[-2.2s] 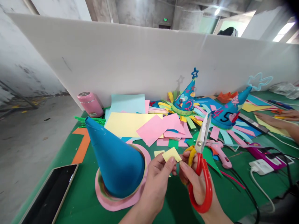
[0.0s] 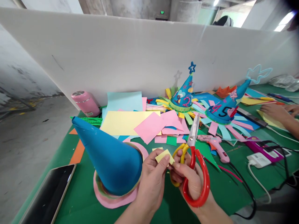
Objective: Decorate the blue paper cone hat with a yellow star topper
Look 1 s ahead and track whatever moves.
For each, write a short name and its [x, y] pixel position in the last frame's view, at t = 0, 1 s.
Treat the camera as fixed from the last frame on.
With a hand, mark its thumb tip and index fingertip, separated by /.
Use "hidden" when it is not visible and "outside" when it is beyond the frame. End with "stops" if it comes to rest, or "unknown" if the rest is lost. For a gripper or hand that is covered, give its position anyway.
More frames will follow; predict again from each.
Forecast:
scissors with red and yellow handles: [192, 152] [190, 162]
small notched yellow paper piece: [165, 157] [162, 167]
left hand: [170, 155]/[168, 155] [161, 160]/[163, 169]
right hand: [175, 160]/[177, 155] [180, 169]/[184, 165]

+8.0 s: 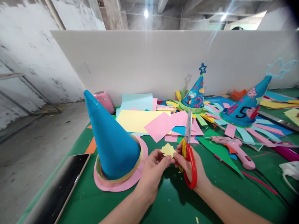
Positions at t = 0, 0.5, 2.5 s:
scissors with red and yellow handles: [188, 148] [183, 152] [173, 170]
small notched yellow paper piece: [168, 151] [164, 156] [153, 131]
left hand: [171, 154]/[169, 155] [166, 158]/[164, 161] [156, 134]/[156, 138]
right hand: [174, 151]/[177, 149] [169, 159]/[173, 154] [167, 183]/[164, 177]

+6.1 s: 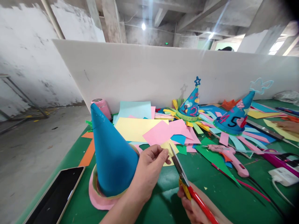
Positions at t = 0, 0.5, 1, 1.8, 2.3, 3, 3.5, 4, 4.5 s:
scissors with red and yellow handles: hidden [189, 188] [195, 178] [206, 160] [202, 161] [204, 164] [203, 161] [191, 186] [189, 184]
small notched yellow paper piece: [169, 148] [171, 149] [170, 150] [179, 154] [177, 158] [175, 158] [174, 152] [164, 142] [170, 147]
left hand: [169, 148]/[170, 158] [168, 149]/[167, 162] [169, 149]/[169, 162] [180, 158]/[181, 167] [181, 162]/[183, 166] [179, 158]/[181, 164] [175, 155]/[174, 164] [165, 146]/[165, 152] [172, 151]/[171, 158]

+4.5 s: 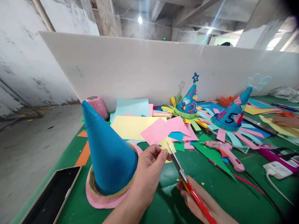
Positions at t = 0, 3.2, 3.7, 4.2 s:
small notched yellow paper piece: [167, 146] [162, 146] [163, 146] [156, 140]
left hand: [169, 149]/[168, 156] [166, 151]/[167, 157] [165, 151]/[167, 157] [158, 145]/[157, 147]

